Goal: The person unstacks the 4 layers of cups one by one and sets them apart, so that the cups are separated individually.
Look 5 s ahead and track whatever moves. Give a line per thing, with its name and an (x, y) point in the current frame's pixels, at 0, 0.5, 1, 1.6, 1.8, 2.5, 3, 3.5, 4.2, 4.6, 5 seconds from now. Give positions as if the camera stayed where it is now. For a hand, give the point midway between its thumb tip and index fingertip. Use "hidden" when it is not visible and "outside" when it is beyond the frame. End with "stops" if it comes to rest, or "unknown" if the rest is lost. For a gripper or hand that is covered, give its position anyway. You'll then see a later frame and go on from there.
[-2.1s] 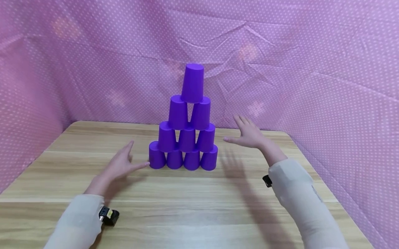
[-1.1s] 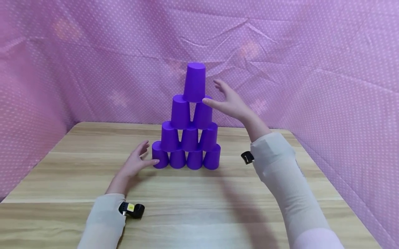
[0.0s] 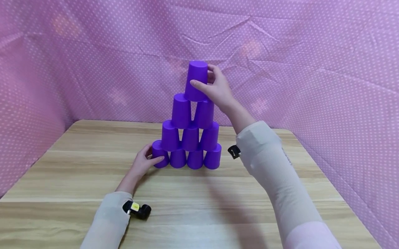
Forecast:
purple plastic cup: (197, 80) (196, 80) (199, 77) (222, 70) (231, 69) (250, 86) (257, 98) (255, 108) (253, 121) (250, 124) (251, 128)
right hand: (195, 74) (193, 75) (197, 72) (219, 65) (230, 65) (248, 81) (255, 95) (253, 105) (252, 118) (249, 121) (250, 125)

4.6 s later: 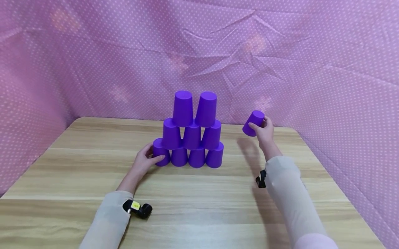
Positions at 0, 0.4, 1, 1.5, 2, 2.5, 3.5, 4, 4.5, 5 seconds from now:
purple plastic cup: (254, 123) (255, 126) (255, 127) (252, 129) (250, 131) (250, 132) (246, 130) stops
right hand: (252, 120) (254, 123) (259, 127) (258, 130) (257, 132) (258, 132) (261, 126) (266, 116) (271, 106) (267, 97)

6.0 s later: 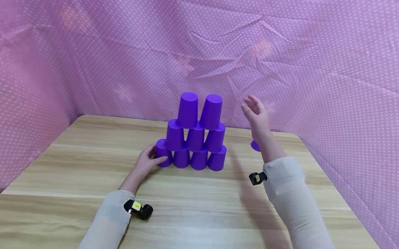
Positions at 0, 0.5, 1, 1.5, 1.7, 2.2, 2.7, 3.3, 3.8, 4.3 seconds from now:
purple plastic cup: (211, 112) (211, 112) (210, 112) (210, 111) (210, 111) (212, 111) (224, 106) (249, 108) (266, 118) (279, 128)
right hand: (242, 101) (223, 104) (213, 105) (210, 105) (209, 105) (211, 103) (224, 99) (249, 101) (267, 111) (280, 120)

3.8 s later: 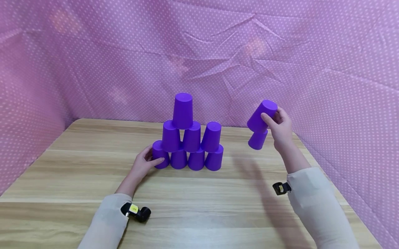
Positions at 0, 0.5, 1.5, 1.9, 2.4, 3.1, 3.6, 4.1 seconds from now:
purple plastic cup: (262, 116) (275, 125) (288, 138) (288, 140) (287, 140) (286, 142) stops
right hand: (262, 110) (276, 118) (288, 131) (289, 132) (288, 133) (288, 135) stops

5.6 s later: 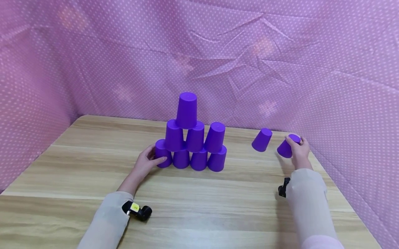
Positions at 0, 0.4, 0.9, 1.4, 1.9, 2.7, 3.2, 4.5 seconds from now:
right hand: (292, 136) (295, 130) (295, 120) (289, 111) (275, 102) (249, 100) (228, 101) (187, 103)

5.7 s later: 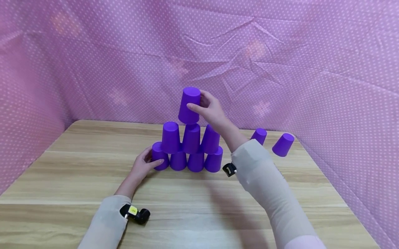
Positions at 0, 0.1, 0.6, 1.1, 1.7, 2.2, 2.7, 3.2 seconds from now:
purple plastic cup: (190, 105) (192, 105) (206, 98) (227, 102) (236, 114) (232, 126) (231, 132) (232, 133)
right hand: (188, 99) (191, 98) (205, 92) (226, 96) (234, 109) (232, 120) (231, 126) (231, 128)

